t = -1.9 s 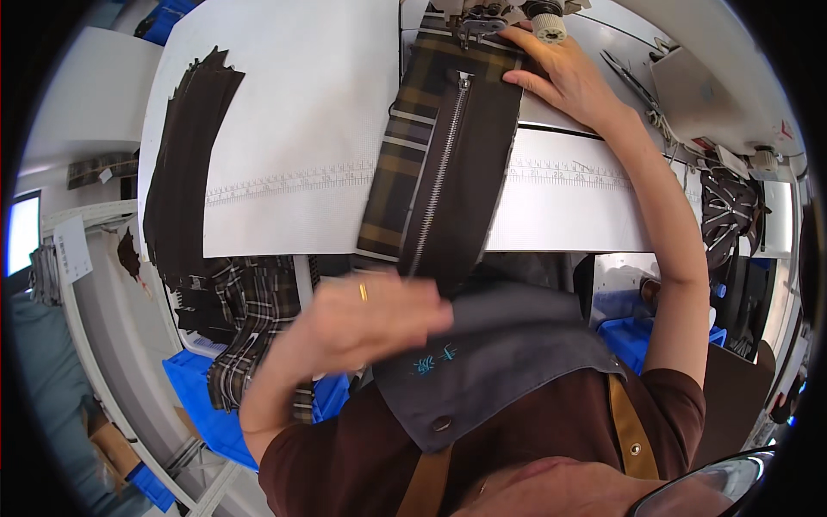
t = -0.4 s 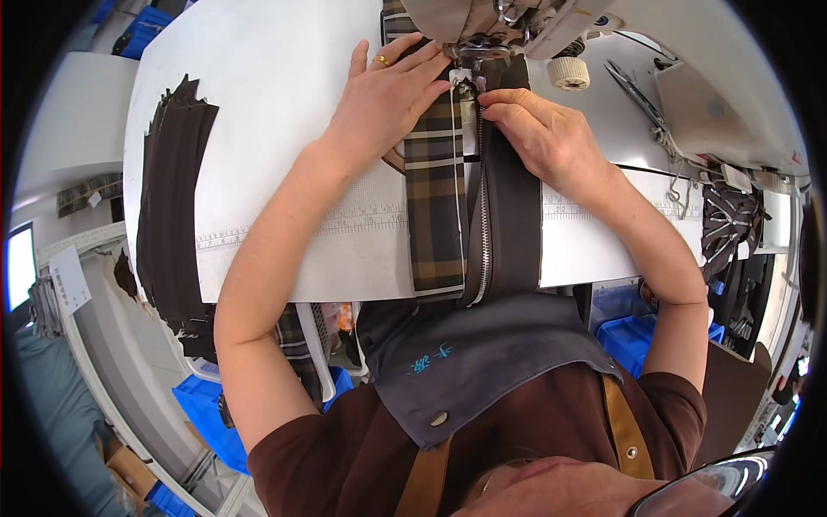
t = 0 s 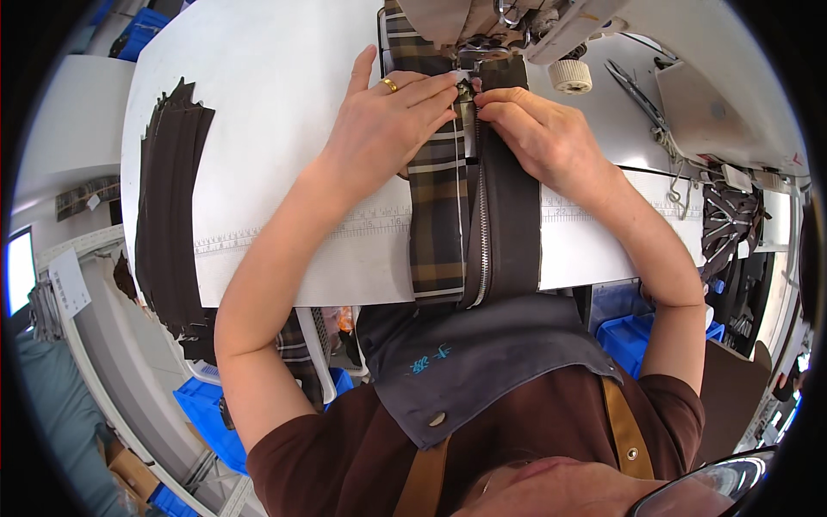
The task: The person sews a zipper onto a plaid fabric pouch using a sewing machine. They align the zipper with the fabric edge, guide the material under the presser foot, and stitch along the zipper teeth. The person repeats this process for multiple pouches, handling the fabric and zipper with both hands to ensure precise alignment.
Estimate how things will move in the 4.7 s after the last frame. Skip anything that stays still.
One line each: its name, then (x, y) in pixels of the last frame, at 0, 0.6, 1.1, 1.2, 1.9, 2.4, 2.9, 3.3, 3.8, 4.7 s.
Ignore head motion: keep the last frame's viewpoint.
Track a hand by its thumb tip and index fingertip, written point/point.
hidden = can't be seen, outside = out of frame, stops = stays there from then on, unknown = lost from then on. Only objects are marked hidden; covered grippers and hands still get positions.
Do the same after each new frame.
plaid fabric panel with zipper: (470, 181) (472, 180) (477, 176) (477, 177) (475, 181) (476, 164) (480, 169) (471, 182) stops
dark brown lining strip: hidden hidden hidden hidden hidden hidden (167, 232) (353, 242) (389, 278) (417, 202)
left hand: (448, 114)/(448, 94) (450, 113)/(452, 93) (449, 182)/(457, 156) (456, 219)/(462, 190) (450, 120)/(455, 101) (306, 154)/(294, 125) (174, 149)/(167, 142) (366, 272)/(353, 236) (371, 260)/(406, 228) (424, 126)/(451, 100)
right hand: (496, 125)/(489, 111) (498, 123)/(494, 110) (490, 133)/(480, 109) (484, 139)/(476, 112) (484, 141)/(472, 107) (499, 130)/(481, 100) (499, 129)/(479, 98) (485, 132)/(473, 105) (483, 135)/(472, 105) (479, 143)/(477, 115)

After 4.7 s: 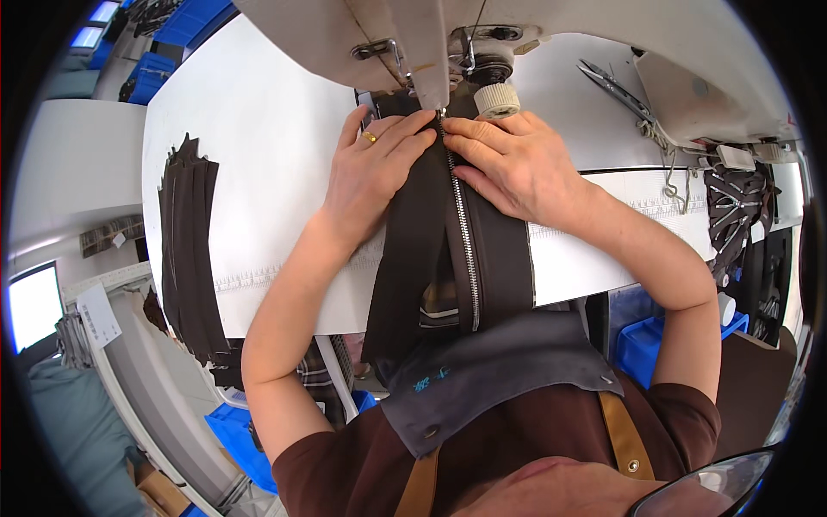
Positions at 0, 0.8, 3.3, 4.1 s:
left hand: (408, 160)/(429, 132) (422, 172)/(436, 128) (430, 178)/(435, 126) (422, 167)/(439, 125)
right hand: (461, 169)/(454, 143) (465, 172)/(452, 144) (747, 139)/(736, 104) (460, 96)/(458, 94)

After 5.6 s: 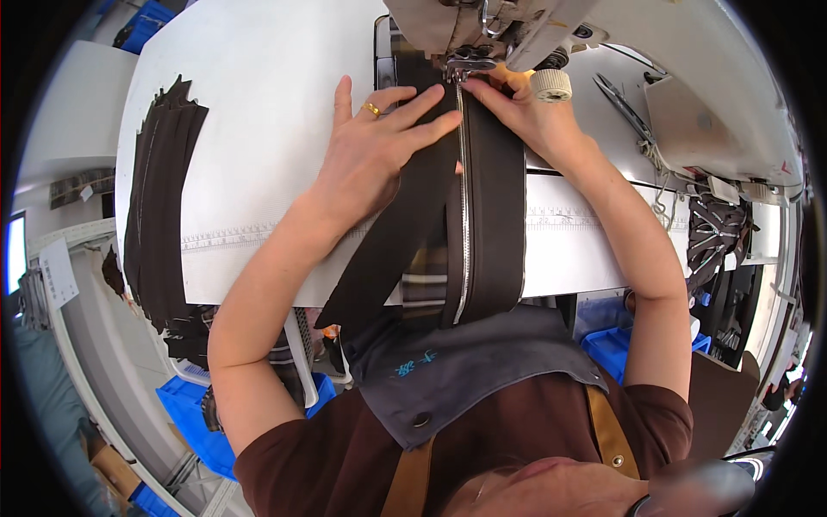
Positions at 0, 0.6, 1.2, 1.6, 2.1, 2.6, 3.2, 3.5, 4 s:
dark brown lining strip: (407, 207) (401, 190) (425, 205) (424, 208) (429, 231) (428, 206) (427, 181) (428, 190) (430, 190)
left hand: (398, 139)/(455, 114) (408, 131)/(408, 72) (432, 306)/(447, 266) (435, 303)/(446, 268) (426, 291)/(428, 255) (420, 264)/(440, 243) (409, 223)/(435, 202) (432, 153)/(434, 115) (423, 109)/(458, 84)
right hand: (463, 88)/(475, 82) (504, 132)/(473, 83) (507, 316)/(487, 283) (493, 287)/(475, 255) (486, 290)/(460, 266) (490, 295)/(467, 273) (486, 298)/(459, 270) (484, 303)/(460, 272) (484, 304)/(460, 274)

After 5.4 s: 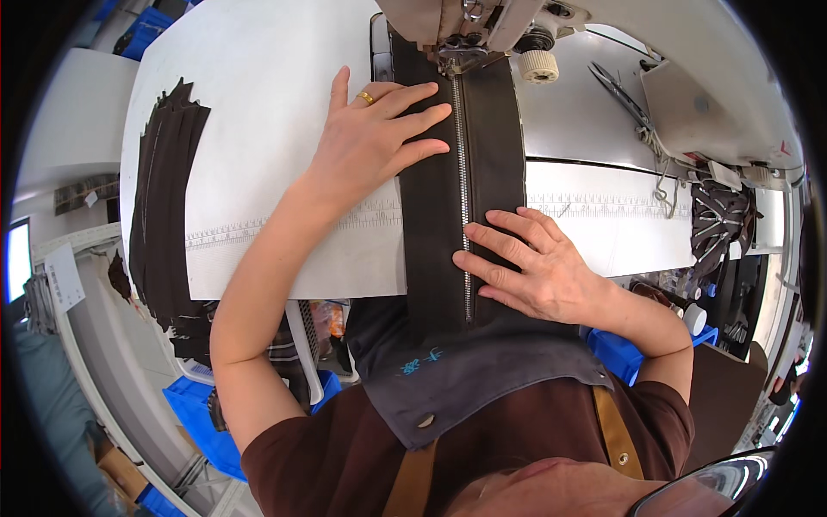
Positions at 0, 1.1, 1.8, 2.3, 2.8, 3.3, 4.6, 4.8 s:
plaid fabric panel with zipper: (463, 168) (461, 136) (462, 123) (462, 142) (461, 120) (458, 91) (457, 132) (456, 139)
dark brown lining strip: (429, 181) (426, 149) (429, 141) (429, 147) (428, 131) (426, 110) (418, 71) (417, 63)
left hand: (437, 141)/(443, 105) (436, 154)/(446, 104) (438, 163)/(442, 104) (439, 264)/(449, 199) (435, 156)/(433, 117) (441, 143)/(445, 104) (425, 103)/(434, 88) (430, 107)/(434, 85)
right hand: (489, 289)/(459, 256) (485, 272)/(458, 230) (502, 98)/(446, 67) (503, 272)/(468, 247) (500, 282)/(467, 263) (498, 240)/(465, 214) (492, 74)/(475, 77) (464, 104)/(467, 97)

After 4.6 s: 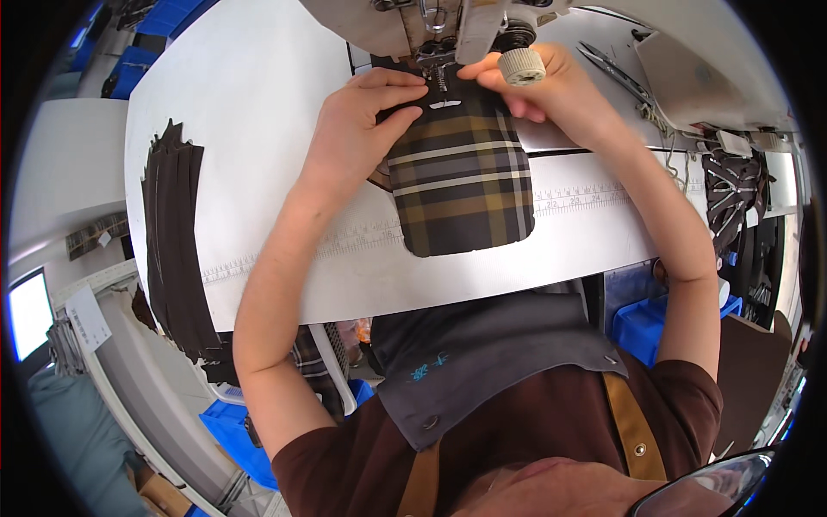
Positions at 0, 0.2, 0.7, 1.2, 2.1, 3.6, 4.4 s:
plaid fabric panel with zipper: (452, 136) (453, 142) (450, 139) (442, 128) (443, 127) stops
dark brown lining strip: (403, 78) (400, 69) hidden hidden hidden (394, 59) (393, 62)
left hand: (415, 110)/(422, 92) (421, 113)/(422, 89) (422, 93)/(423, 83) (422, 87)/(422, 78) (421, 89)/(420, 81) (399, 97)/(420, 87) (405, 105)/(422, 90)
right hand: (479, 72)/(461, 77) (456, 104)/(458, 97) (445, 101)/(453, 88) (465, 199)/(451, 170) (467, 186)/(464, 173) (485, 104)/(446, 81) (471, 108)/(446, 79)

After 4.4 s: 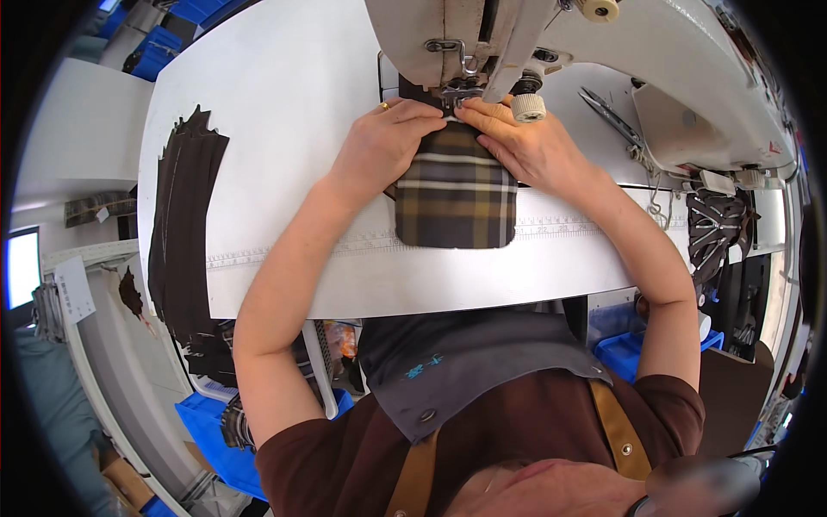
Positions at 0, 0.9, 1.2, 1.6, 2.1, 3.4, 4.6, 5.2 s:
plaid fabric panel with zipper: (452, 149) (369, 237) (357, 246) (351, 243) (370, 222) (208, 426) hidden hidden
dark brown lining strip: (416, 90) (324, 243) (313, 253) (309, 254) (345, 241) hidden hidden hidden
metal thread snips: (609, 116) (612, 122) (495, 220) (474, 191) (544, 113) (563, 83) (591, 86) (607, 88)
plaid fabric panel with open slot: hidden hidden hidden hidden hidden hidden (284, 347) (243, 408)
left hand: (422, 131)/(439, 119) (418, 290)/(419, 285) (398, 309)/(404, 299) (403, 313)/(407, 306) (459, 318)/(450, 286) (191, 436)/(176, 419) (307, 332)/(302, 324) (184, 369)/(184, 373)
right hand: (479, 140)/(461, 112) (623, 127)/(622, 111) (510, 225)/(513, 199) (491, 196)/(494, 180) (502, 284)/(509, 280) (585, 88)/(580, 75) (609, 100)/(608, 85) (586, 131)/(587, 104)

